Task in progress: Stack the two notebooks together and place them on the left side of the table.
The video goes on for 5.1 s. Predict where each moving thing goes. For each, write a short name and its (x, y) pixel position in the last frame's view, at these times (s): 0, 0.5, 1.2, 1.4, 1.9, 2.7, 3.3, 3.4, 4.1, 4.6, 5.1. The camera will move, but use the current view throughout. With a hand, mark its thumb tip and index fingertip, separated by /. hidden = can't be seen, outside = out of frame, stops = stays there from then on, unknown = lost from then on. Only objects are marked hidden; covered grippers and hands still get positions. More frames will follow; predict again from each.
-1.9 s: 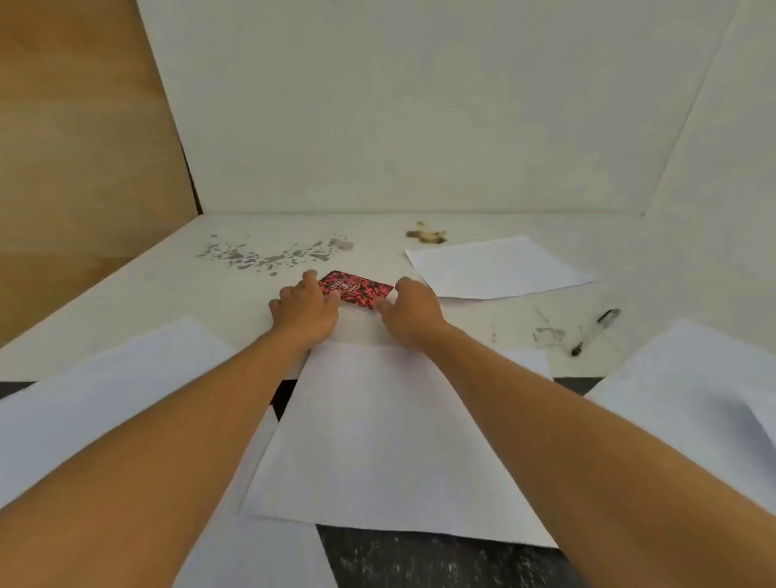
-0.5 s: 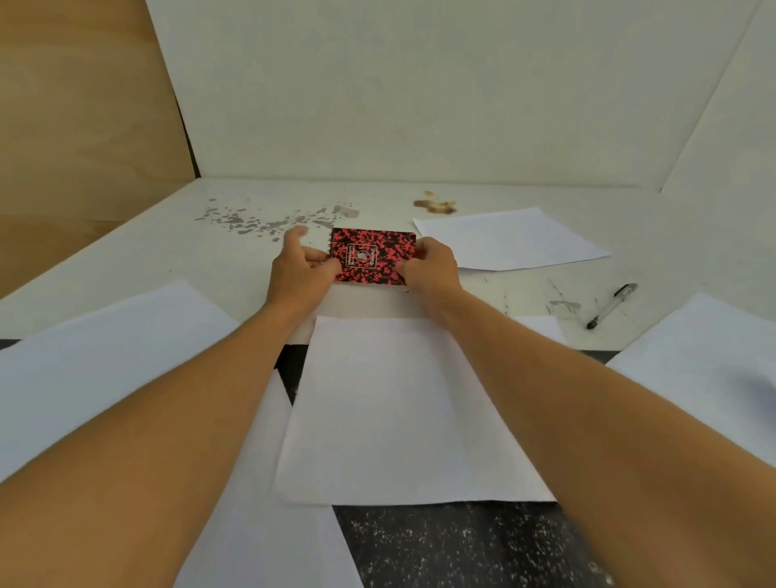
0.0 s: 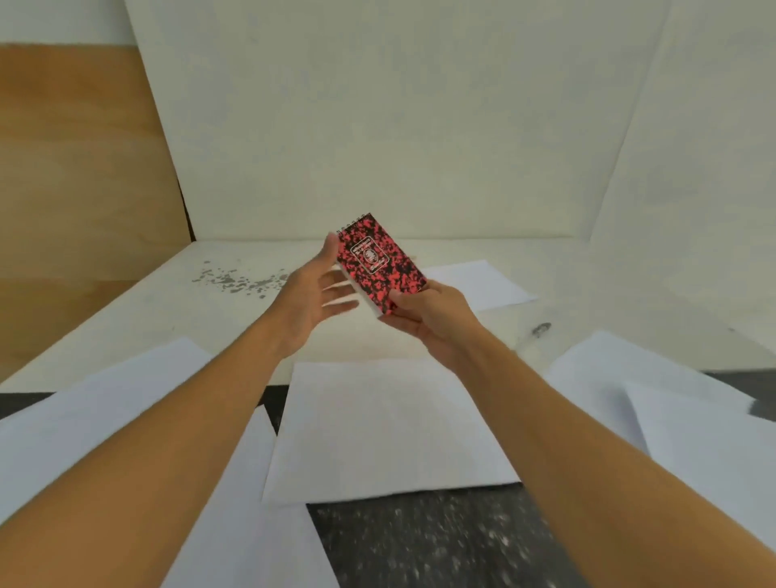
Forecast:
red and black patterned notebook: (380, 263) (461, 489) outside outside outside (581, 580) (540, 565) (546, 569) (516, 522) hidden hidden
yellow and black patterned notebook: hidden hidden hidden hidden outside (691, 587) outside (706, 574) outside outside outside
white sheet of paper: (709, 449) (709, 449) (698, 461) (721, 466) outside outside stops
left hand: (341, 238)/(359, 263) (476, 452)/(493, 431) outside/(597, 569) (607, 586)/(605, 548) (652, 552)/(649, 526) (578, 534)/(584, 514) (453, 510)/(527, 486) (459, 508)/(527, 485) (607, 534)/(615, 510) (652, 578)/(605, 507) (581, 521)/(533, 473)
right hand: (390, 300)/(393, 290) (590, 561)/(609, 534) outside outside/(770, 546) outside (714, 571)/(761, 578) (696, 577)/(707, 555) (725, 549)/(736, 525) (609, 577)/(629, 525) outside/(647, 578) (594, 567)/(593, 541)

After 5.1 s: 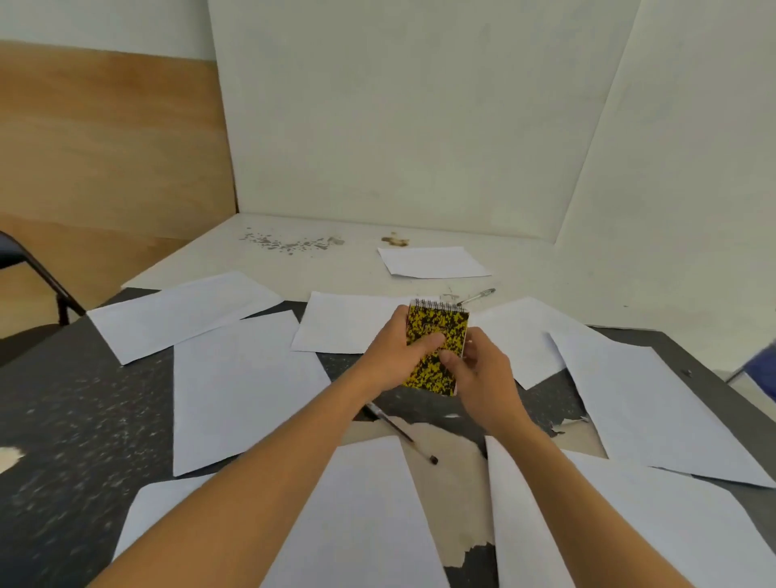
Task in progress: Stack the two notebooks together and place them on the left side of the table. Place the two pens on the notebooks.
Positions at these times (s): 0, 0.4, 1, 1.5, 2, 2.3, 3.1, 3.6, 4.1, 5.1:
yellow and black patterned notebook: (435, 347) (271, 302) (141, 298) (149, 280) (160, 291) (113, 311) (146, 298) stops
clear pen with black cap: (398, 429) (398, 429) (398, 429) (398, 429) (398, 429) (398, 429) (398, 429) (425, 390) (457, 321) (396, 291)
clear pen with black cap: (478, 297) (478, 297) (478, 297) (478, 297) (478, 297) (478, 297) (478, 297) (478, 297) (478, 297) (466, 283)
white sheet of paper: (182, 312) (182, 312) (182, 312) (197, 318) (215, 328) (224, 324) stops
left hand: (440, 329)/(427, 317) (284, 340)/(255, 301) (142, 326)/(116, 316) (153, 302)/(128, 299) (165, 307)/(133, 299) (178, 293)/(165, 291) (372, 383)/(386, 378) (421, 389)/(422, 395) (447, 325)/(453, 330) (391, 302)/(400, 295)
right hand: (443, 349)/(446, 341) (264, 319)/(286, 321) (165, 306)/(167, 310) (205, 331)/(196, 322) (227, 336)/(218, 333) (225, 336)/(219, 333) (472, 381)/(465, 375) (481, 385)/(476, 392) (493, 314)/(487, 316) (462, 301)/(466, 297)

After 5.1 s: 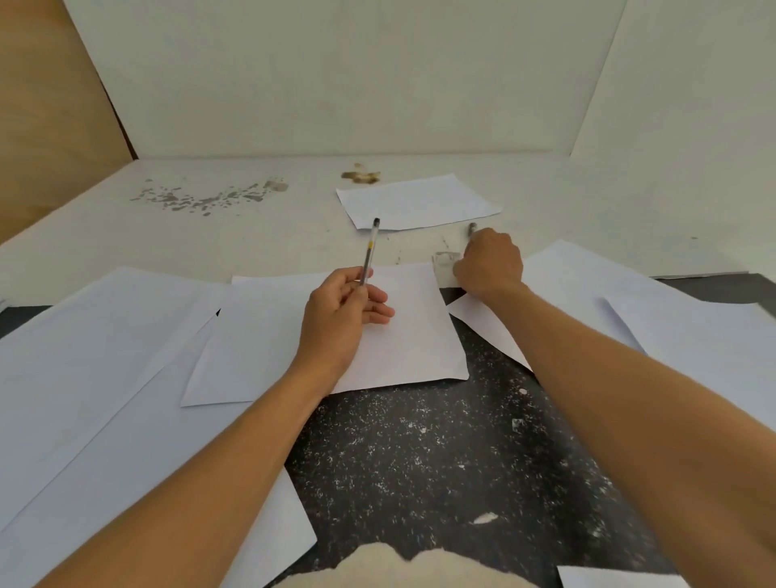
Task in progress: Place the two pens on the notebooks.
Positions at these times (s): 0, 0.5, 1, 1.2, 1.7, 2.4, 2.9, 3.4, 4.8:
clear pen with black cap: (367, 258) (336, 267) (364, 270) (365, 240) (351, 261) outside outside outside hidden
clear pen with black cap: (472, 233) (411, 242) (462, 216) (468, 220) (353, 292) outside outside outside hidden
left hand: (358, 288)/(371, 274) (348, 275)/(344, 270) (380, 282)/(376, 281) (373, 254)/(377, 249) (343, 281)/(358, 266) outside outside outside outside
right hand: (470, 264)/(475, 255) (442, 285)/(432, 284) (507, 276)/(500, 270) (525, 267)/(519, 266) (407, 218)/(407, 237) outside outside outside outside

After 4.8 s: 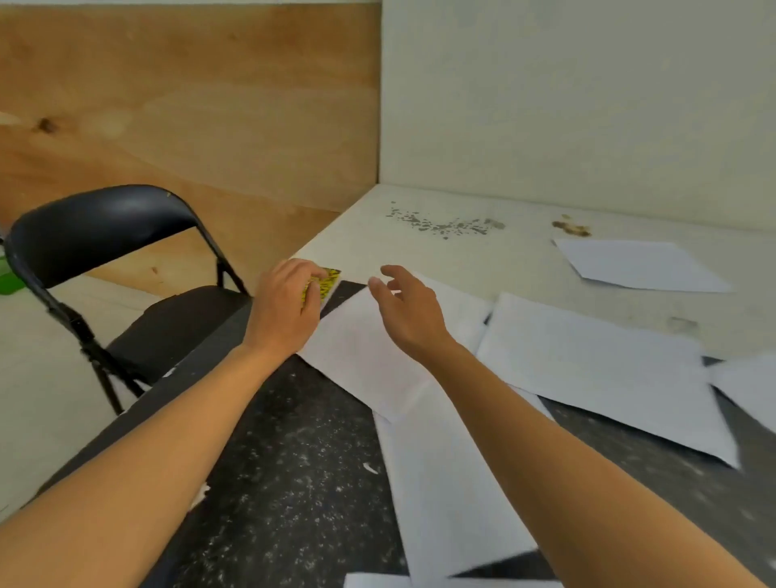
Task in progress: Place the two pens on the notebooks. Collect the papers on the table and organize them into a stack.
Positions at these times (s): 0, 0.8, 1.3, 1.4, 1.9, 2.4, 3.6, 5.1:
white sheet of paper: (748, 386) (748, 386) outside (771, 410) outside (743, 397) outside outside
left hand: (311, 281)/(322, 277) outside outside outside outside outside outside outside
right hand: (376, 275)/(383, 266) outside outside outside outside outside outside (586, 571)/(543, 508)

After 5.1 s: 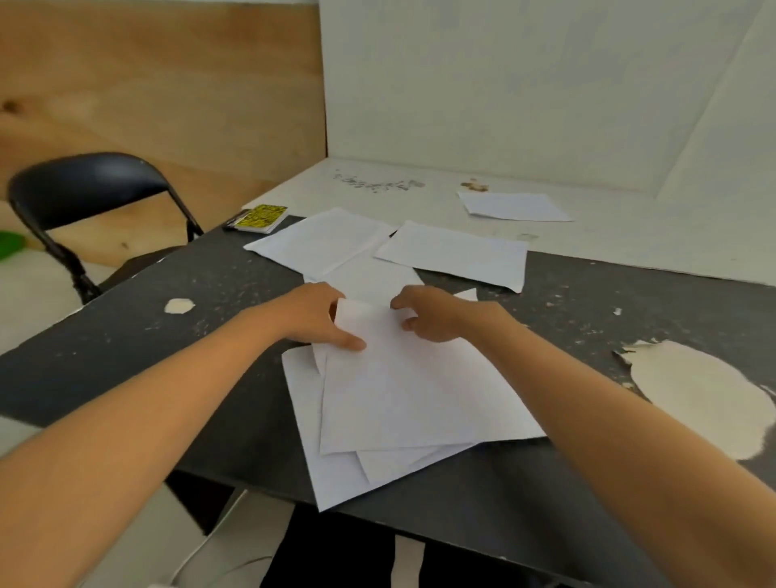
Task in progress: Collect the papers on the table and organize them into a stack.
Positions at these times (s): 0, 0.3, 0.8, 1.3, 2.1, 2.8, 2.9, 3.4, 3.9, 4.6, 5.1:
white sheet of paper: (458, 253) (458, 253) (458, 253) (458, 253) (458, 253) (458, 253) (458, 253) (458, 253) (452, 252) (436, 274) (426, 242)
white sheet of paper: (321, 240) (321, 240) (321, 240) (324, 243) (414, 303) (431, 302) (427, 302) (371, 309) (346, 290) (355, 289) hidden
white sheet of paper: (364, 279) (364, 279) (364, 279) (364, 279) (364, 279) (338, 282) (336, 282) (280, 354) hidden hidden hidden
white sheet of paper: (327, 455) (325, 466) (304, 439) (375, 368) hidden hidden hidden hidden hidden hidden hidden
white sheet of paper: (418, 376) (424, 384) (440, 392) (427, 304) (472, 334) hidden hidden hidden hidden hidden hidden
left hand: (369, 344)/(347, 326) (359, 356)/(334, 320) (357, 343)/(337, 310) (307, 254)/(308, 261) (402, 246)/(397, 257) (337, 275)/(298, 260) (335, 276)/(302, 259) (319, 266)/(301, 267) (305, 276)/(297, 261) (308, 260)/(305, 253) (394, 224)/(389, 214)
right hand: (407, 323)/(392, 304) (402, 336)/(387, 310) (415, 335)/(413, 318) (472, 288)/(472, 283) (480, 286)/(484, 294) (469, 299)/(473, 285) (466, 300)/(469, 285) (409, 290)/(418, 280) (427, 273)/(442, 260) (388, 254)/(396, 264) (471, 232)/(476, 225)

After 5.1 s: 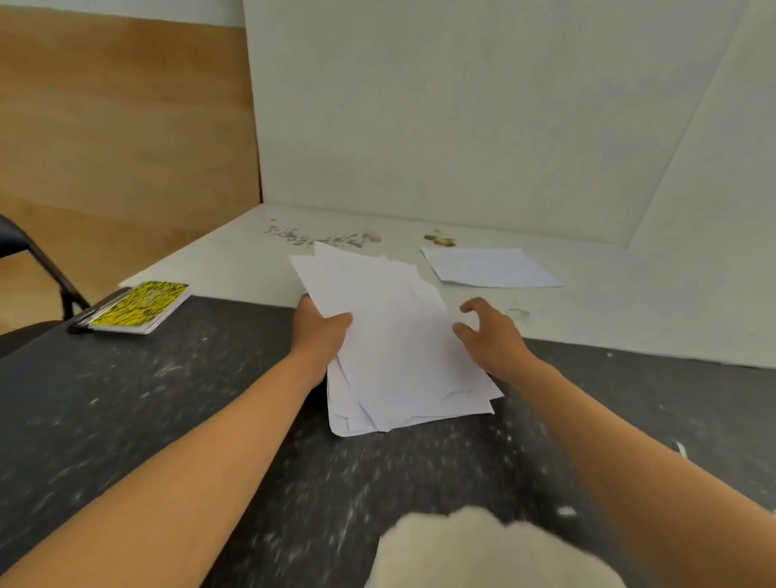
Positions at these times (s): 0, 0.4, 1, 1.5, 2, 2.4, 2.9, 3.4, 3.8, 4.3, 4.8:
white sheet of paper: (489, 267) (489, 263) (488, 305) (397, 395) (426, 357) (478, 306) (481, 327) (491, 328) (471, 312) (615, 387) (629, 412)
white sheet of paper: (394, 333) (387, 292) (393, 306) hidden hidden hidden hidden hidden hidden hidden hidden
left hand: (347, 315)/(339, 298) (343, 298)/(337, 283) (352, 303)/(349, 281) (340, 283)/(368, 295) (387, 321)/(375, 282) (428, 243)/(412, 207) (442, 233)/(392, 210) (419, 203)/(420, 121) (376, 308)/(385, 331) (526, 360)/(532, 367) (559, 361)/(561, 385)
right hand: (458, 321)/(461, 308) (463, 289)/(475, 269) (456, 265)/(458, 277) (373, 257)/(378, 289) (487, 333)/(548, 291) (578, 319)/(593, 267) (559, 318)/(600, 278) (633, 257)/(684, 133) (568, 348)/(558, 368) (725, 401)/(724, 418) (718, 416)/(738, 410)

